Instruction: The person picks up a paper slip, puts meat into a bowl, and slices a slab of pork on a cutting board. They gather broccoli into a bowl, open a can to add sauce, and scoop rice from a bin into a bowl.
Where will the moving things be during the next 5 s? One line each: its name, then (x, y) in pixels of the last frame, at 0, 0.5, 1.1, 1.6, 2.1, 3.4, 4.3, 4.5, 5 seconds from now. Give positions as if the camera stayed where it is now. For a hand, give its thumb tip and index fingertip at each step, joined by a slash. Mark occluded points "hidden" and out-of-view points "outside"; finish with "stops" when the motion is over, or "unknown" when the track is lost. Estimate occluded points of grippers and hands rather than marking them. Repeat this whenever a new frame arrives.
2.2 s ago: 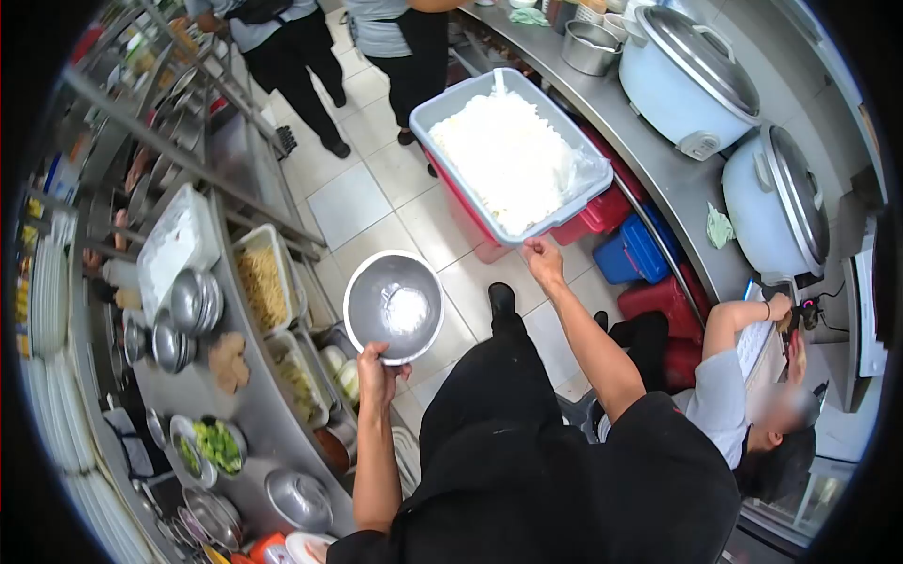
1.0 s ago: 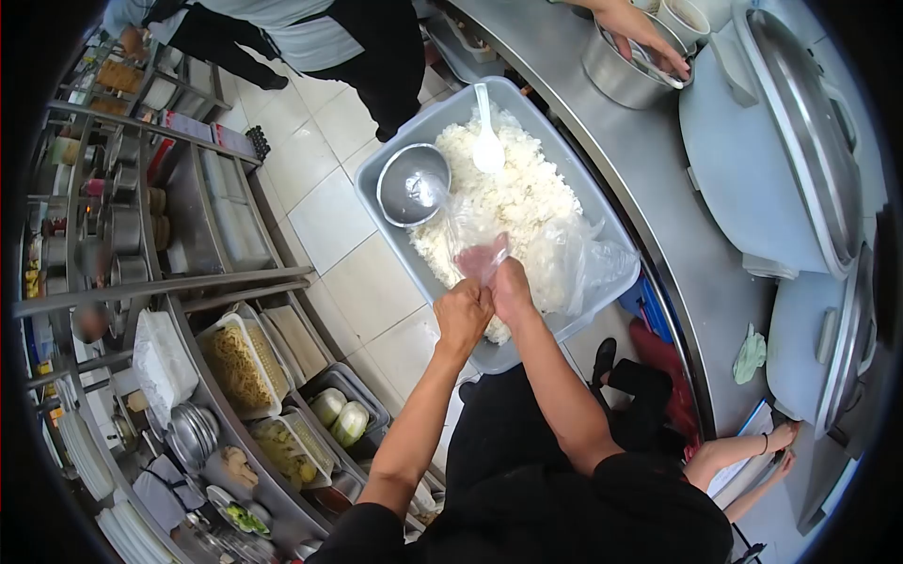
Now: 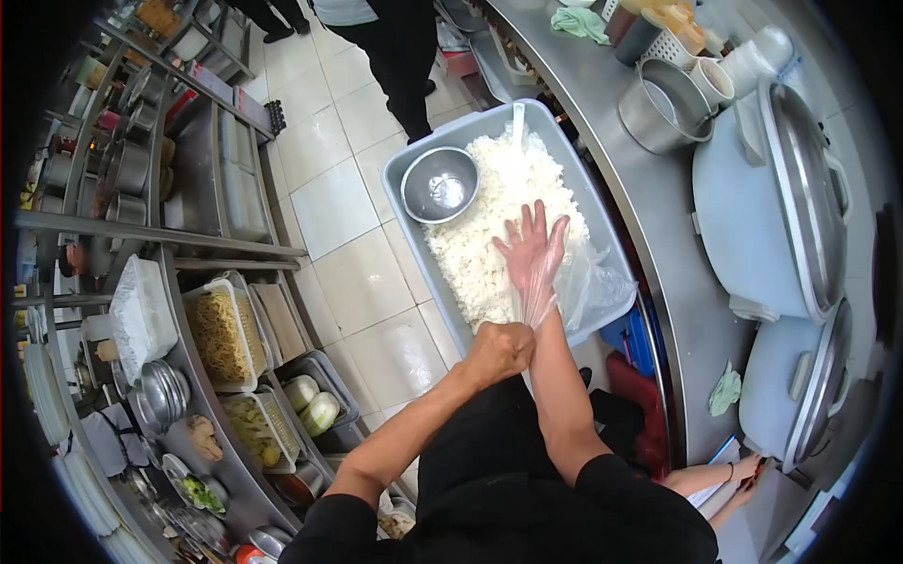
steel bowl: (439, 185) (443, 184) (465, 233) (448, 242) (463, 257) (444, 287) outside stops
left hand: (523, 333)/(512, 341) (435, 211)/(435, 210) (448, 260)/(439, 237) (431, 269)/(418, 242) (441, 286)/(434, 257) (436, 323)/(432, 303) outside outside outside
right hand: (562, 215)/(532, 198) (493, 236)/(496, 200) (500, 218)/(521, 183) (518, 232)/(522, 212) (464, 251)/(457, 226) (426, 291)/(414, 258) (307, 462)/(318, 452) (304, 468)/(316, 456) (265, 458)/(275, 446)

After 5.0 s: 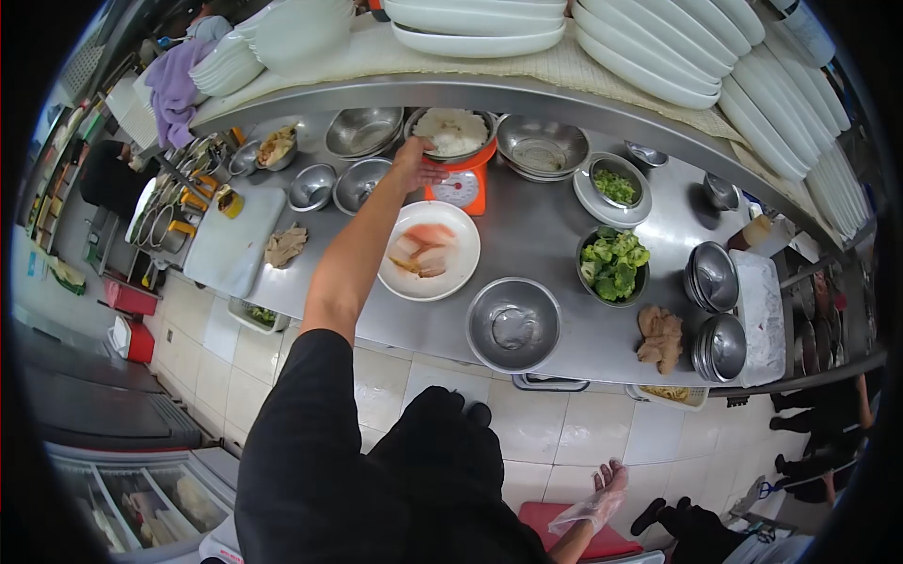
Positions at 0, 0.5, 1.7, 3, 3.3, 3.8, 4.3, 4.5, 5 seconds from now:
steel bowl: (450, 134) (436, 129) (243, 197) (243, 197) (243, 197) (243, 197) (243, 197) (243, 197) hidden
wide steel bowl: (512, 324) (512, 324) (512, 324) (512, 324) (528, 351) (560, 409) (577, 263) (615, 265) (593, 159)
left hand: (434, 141)/(438, 153) (409, 148)/(418, 147) (242, 165)/(243, 169) (460, 317)/(456, 320) (496, 348)/(502, 350) (527, 396)/(538, 393) (552, 247)/(552, 249) (590, 253)/(588, 257) (719, 200)/(700, 206)
right hand: (625, 466)/(617, 459) (597, 391)/(591, 381) (299, 214)/(317, 216) (472, 404)/(469, 396) (598, 438)/(596, 427) (692, 450)/(689, 445) (648, 452)/(641, 447) (648, 417)/(639, 414) (634, 469)/(624, 467)

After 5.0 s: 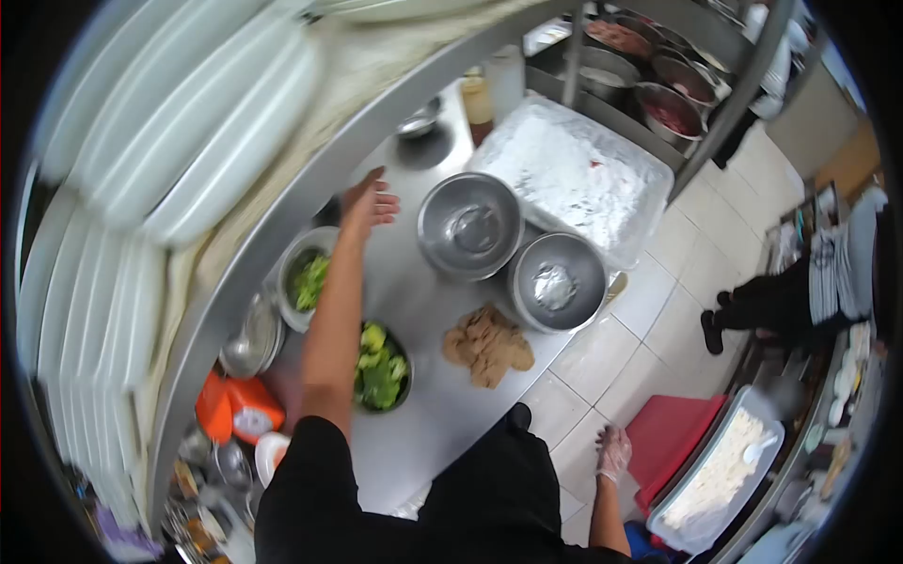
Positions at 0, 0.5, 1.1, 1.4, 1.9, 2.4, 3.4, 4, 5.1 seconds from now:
steel bowl: (416, 118) (385, 123) (619, 378) (710, 454) (718, 466) (703, 455) (721, 485) (706, 472) (703, 493)
left hand: (385, 162)/(388, 183) (384, 149)/(373, 149) (568, 407)/(569, 393) (687, 457)/(689, 443) (702, 467)/(702, 457) (679, 463)/(679, 453) (702, 485)/(706, 469) (684, 476)/(685, 465) (675, 503)/(677, 494)
right hand: (615, 424)/(606, 426) (652, 506)/(655, 505) (685, 484)/(709, 458) (704, 473)/(717, 463) (729, 481)/(739, 469) (695, 457)/(705, 436) (726, 476)/(731, 468) (680, 490)/(684, 477) (757, 496)/(757, 477)

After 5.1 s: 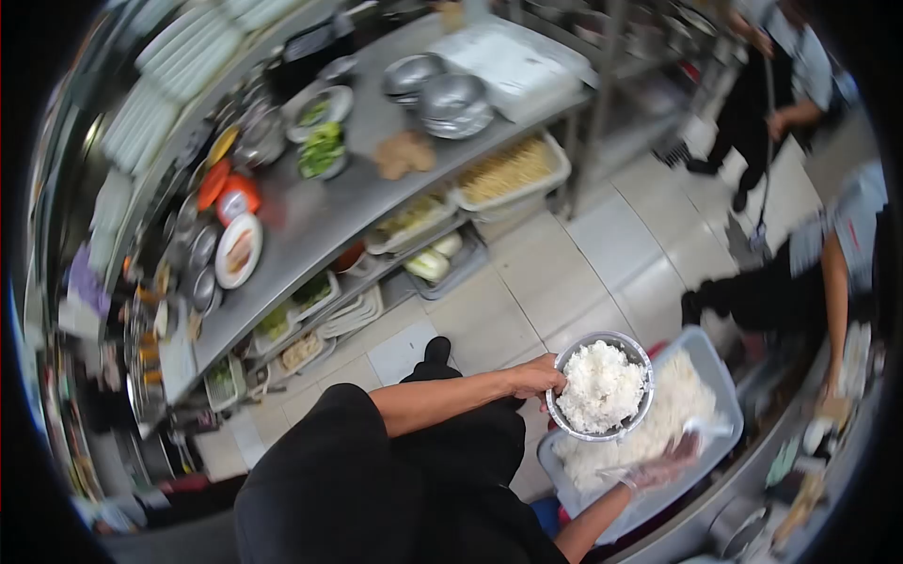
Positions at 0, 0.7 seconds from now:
steel bowl: (600, 385) (220, 171)
left hand: (560, 385)/(569, 381) (217, 195)/(224, 188)
right hand: (688, 453)/(694, 432) (511, 312)/(507, 313)

